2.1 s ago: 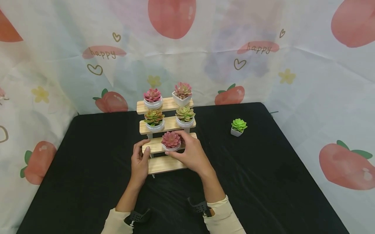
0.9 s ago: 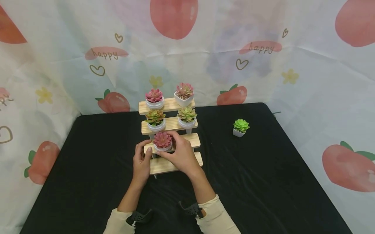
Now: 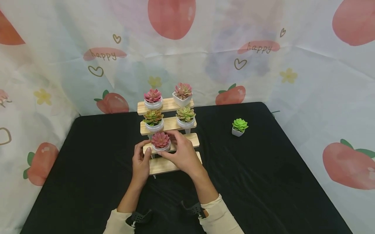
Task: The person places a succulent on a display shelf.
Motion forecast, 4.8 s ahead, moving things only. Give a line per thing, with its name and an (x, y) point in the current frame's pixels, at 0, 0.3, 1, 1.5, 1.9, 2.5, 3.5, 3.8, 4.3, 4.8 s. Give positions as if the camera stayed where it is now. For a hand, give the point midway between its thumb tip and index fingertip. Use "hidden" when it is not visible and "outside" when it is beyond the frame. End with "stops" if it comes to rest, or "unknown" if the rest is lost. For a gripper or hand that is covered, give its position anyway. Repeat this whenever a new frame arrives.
right hand: (170, 142) (175, 140) (210, 136) (244, 137) (249, 132) (246, 128) (244, 128) (243, 129) (242, 128) (239, 125)

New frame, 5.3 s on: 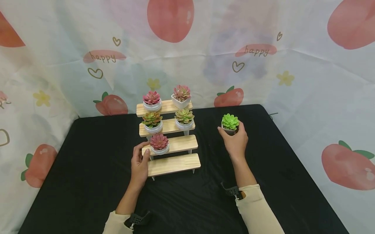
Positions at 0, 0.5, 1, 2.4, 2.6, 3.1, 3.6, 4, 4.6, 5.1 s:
bright green succulent in square white pot: (230, 124) (226, 126) (219, 129) (200, 137) (198, 137) (195, 138) (194, 138) (192, 138) stops
right hand: (233, 123) (228, 125) (221, 128) (203, 136) (201, 136) (198, 137) (196, 138) stops

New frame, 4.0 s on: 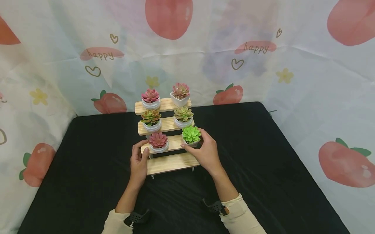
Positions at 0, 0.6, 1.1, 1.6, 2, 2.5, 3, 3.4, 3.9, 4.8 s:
bright green succulent in square white pot: (191, 136) (190, 137) (189, 137) (190, 136) (190, 137) (197, 135) (217, 141) (223, 141) (220, 135) (204, 132)
left hand: (155, 144) (155, 144) (155, 144) (155, 144) (155, 144) (143, 142) (138, 142) (146, 144) (153, 145) (152, 145)
right hand: (194, 137) (193, 136) (194, 137) (194, 137) (195, 137) (224, 130) (218, 140) (227, 141) (224, 132) (209, 130)

